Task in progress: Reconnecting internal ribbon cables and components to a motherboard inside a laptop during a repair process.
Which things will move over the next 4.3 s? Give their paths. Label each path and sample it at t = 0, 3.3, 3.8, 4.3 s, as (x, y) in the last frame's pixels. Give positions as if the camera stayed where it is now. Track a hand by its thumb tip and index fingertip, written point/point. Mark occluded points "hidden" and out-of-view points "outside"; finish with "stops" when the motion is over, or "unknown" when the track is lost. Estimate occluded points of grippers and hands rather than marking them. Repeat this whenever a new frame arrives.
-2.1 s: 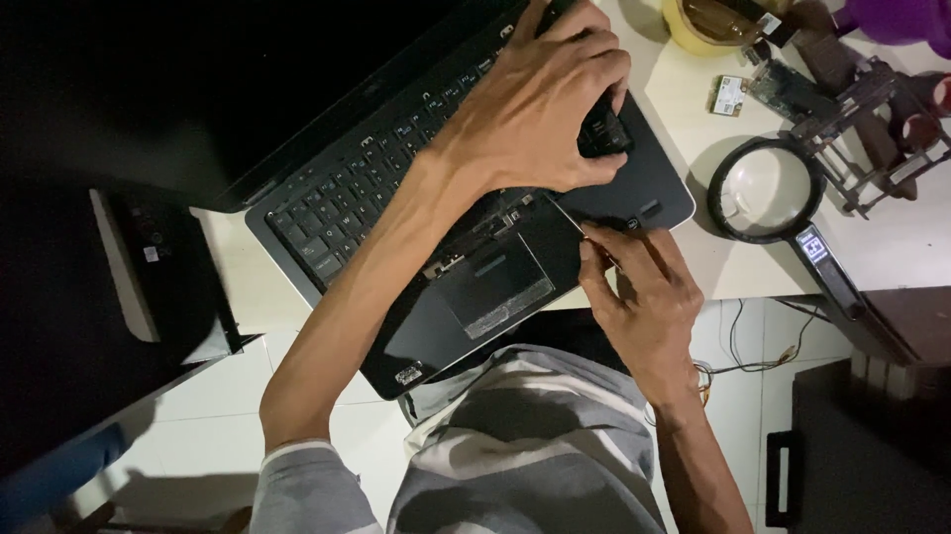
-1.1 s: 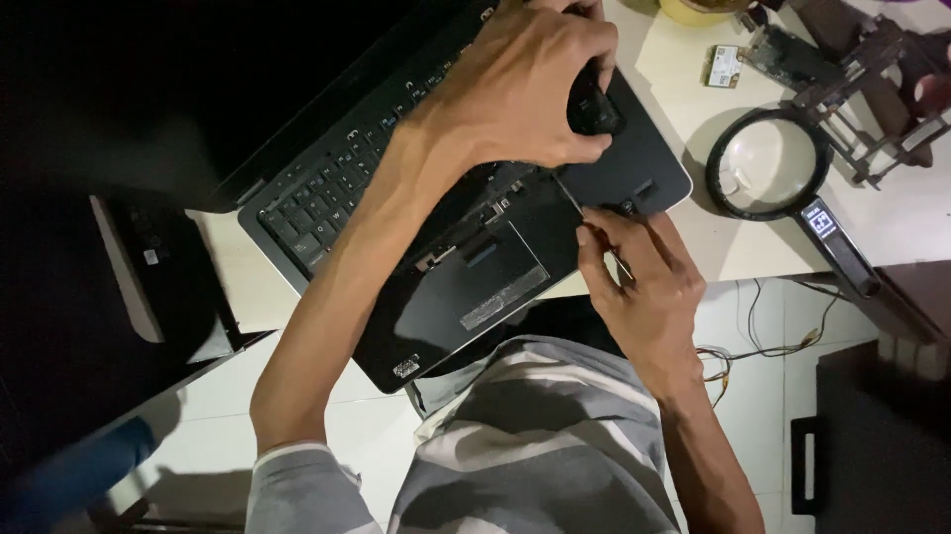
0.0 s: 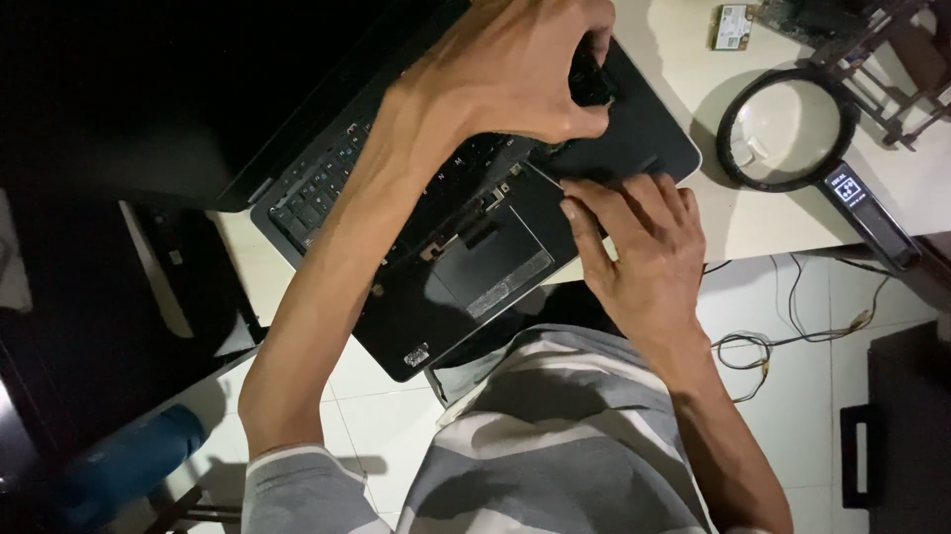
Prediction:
small screwdriver with orange handle: (576, 196) (547, 237) (552, 215) (560, 167)
right hand: (572, 199)/(569, 187) (543, 230)/(540, 221) (541, 211)/(534, 192) (548, 167)/(543, 179)

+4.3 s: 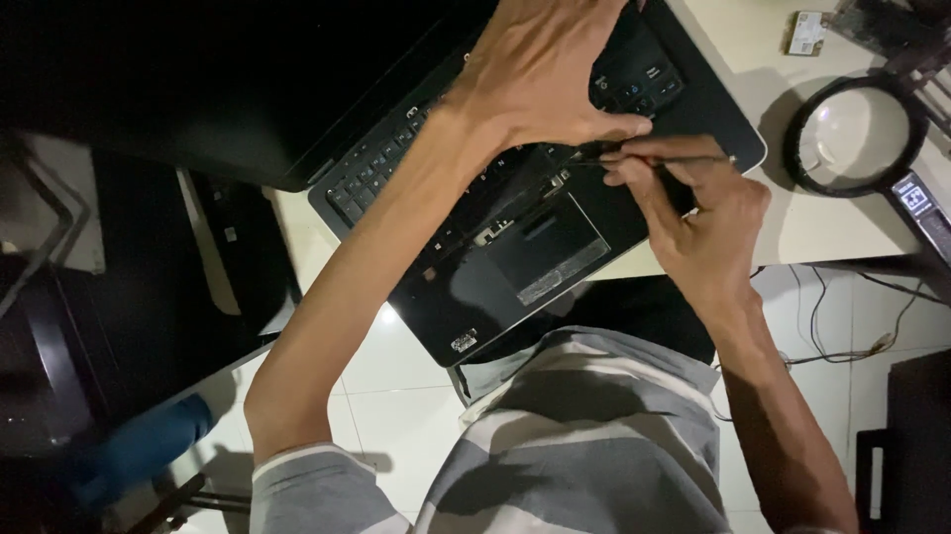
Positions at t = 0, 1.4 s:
small screwdriver with orange handle: (632, 162) (608, 214)
right hand: (621, 160)/(611, 173) (594, 222)/(606, 210)

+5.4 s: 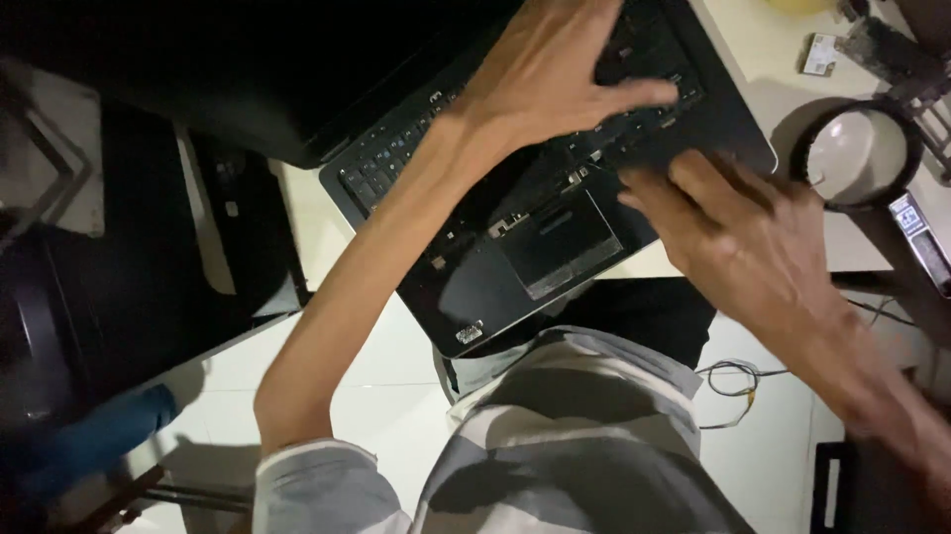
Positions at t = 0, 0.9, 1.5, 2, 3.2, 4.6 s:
small screwdriver with orange handle: hidden (640, 187) (626, 204) (628, 198) (604, 210) (592, 212)
right hand: (621, 188)/(631, 176) (639, 195)/(640, 184) (625, 210)/(628, 199) (626, 205)/(622, 188) (602, 211)/(606, 202) (579, 212)/(589, 201)

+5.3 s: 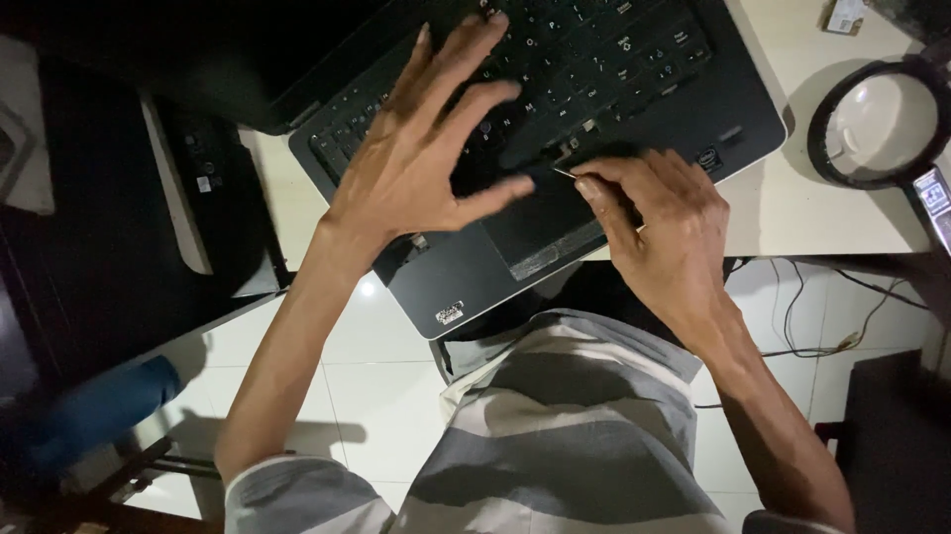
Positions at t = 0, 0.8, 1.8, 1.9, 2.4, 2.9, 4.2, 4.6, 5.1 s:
small screwdriver with orange handle: (594, 185) (589, 188) (567, 188) (564, 190) (552, 198) (542, 201) (536, 212) (523, 218) (523, 214)
ribbon cable with blue tab: (520, 160) (516, 139) stops
left hand: (537, 184)/(520, 96) (512, 150)/(497, 152) (513, 157)/(496, 162) stops
right hand: (583, 180)/(582, 169) (593, 199)/(593, 181) (562, 186)/(560, 170) (562, 190)/(557, 171) (547, 196)/(547, 178) (538, 204)/(531, 180) (542, 222)/(535, 204) (525, 226)/(516, 211) (524, 222)/(515, 199)

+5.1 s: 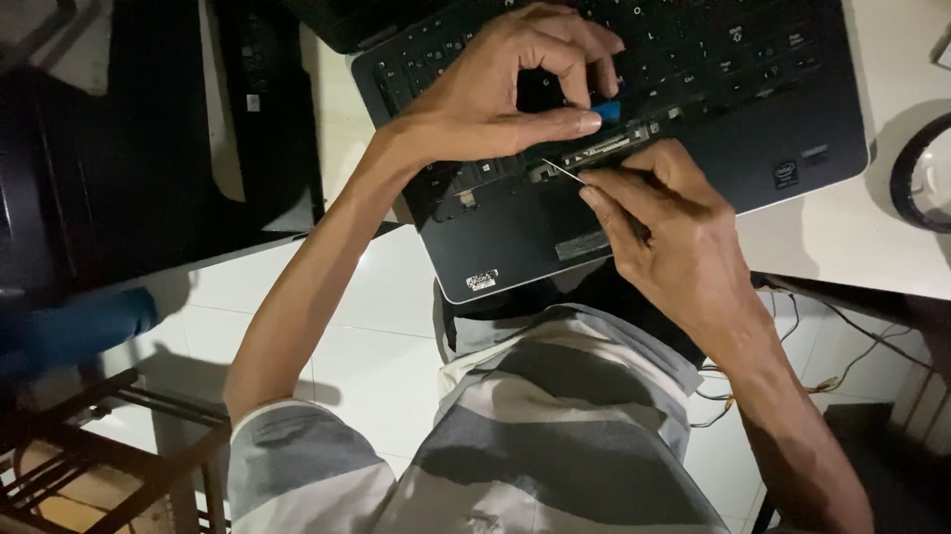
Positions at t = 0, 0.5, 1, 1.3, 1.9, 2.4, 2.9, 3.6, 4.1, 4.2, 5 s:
small screwdriver with orange handle: (590, 187) (584, 192) (578, 188) (578, 182) (567, 198) (577, 181) (573, 186) (607, 196) (548, 213) (544, 212) (536, 212)
ribbon cable with blue tab: (606, 113) (608, 111) (611, 113) (614, 116) (617, 123) (614, 111) (602, 150) stops
left hand: (601, 125)/(573, 125) (599, 124)/(570, 125) (600, 126)/(570, 127) (600, 130)/(577, 127) (600, 139)/(578, 135) (594, 124)/(576, 120) (550, 151)/(563, 92) (502, 175)/(498, 72) (501, 184)/(489, 78) (500, 177)/(487, 78) (464, 196)/(456, 70)
right hand: (589, 196)/(586, 170) (586, 204)/(583, 183) (585, 199)/(578, 179) (586, 189)/(576, 173) (569, 216)/(567, 185) (586, 193)/(579, 173) (579, 202)/(576, 175) (616, 222)/(619, 194) (548, 230)/(547, 207) (542, 231)/(543, 207) (540, 233)/(534, 209)

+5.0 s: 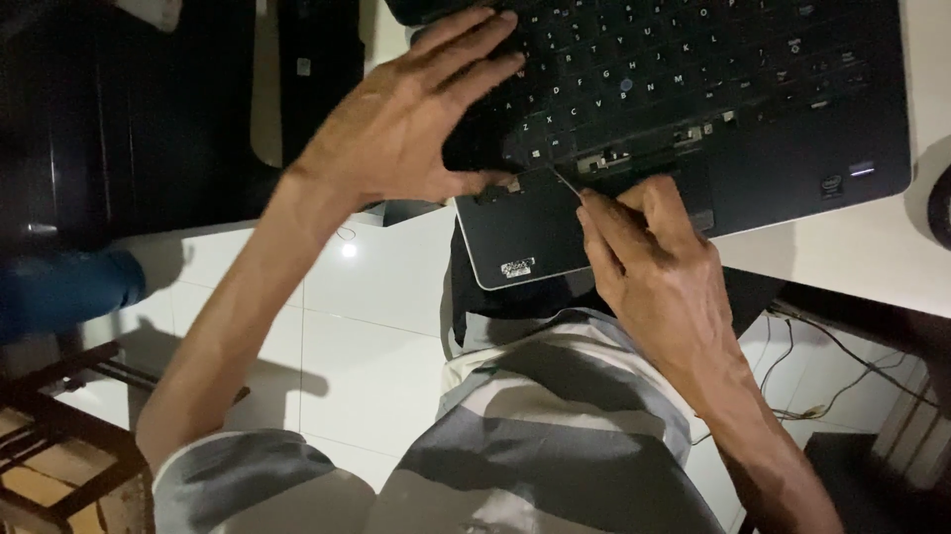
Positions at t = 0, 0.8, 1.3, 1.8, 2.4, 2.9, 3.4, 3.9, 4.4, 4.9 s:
small screwdriver with orange handle: (585, 200) (577, 213) (544, 215) (550, 207) (556, 204) (618, 180) (629, 170) outside outside outside
left hand: (508, 180)/(518, 52) (501, 182)/(505, 78) (493, 181)/(491, 69) (454, 164)/(455, 56) (426, 104)/(425, 42) (532, 83)/(470, 9) (505, 41)/(471, 19) (469, 52)/(469, 19) (437, 116)/(420, 44) (451, 149)/(469, 113)
right hand: (587, 222)/(584, 196) (582, 231)/(583, 205) (545, 237)/(550, 210) (556, 226)/(556, 199) (560, 215)/(558, 194) (605, 204)/(615, 182) (591, 192)/(610, 174) outside (531, 9)/outside (559, 16)/outside

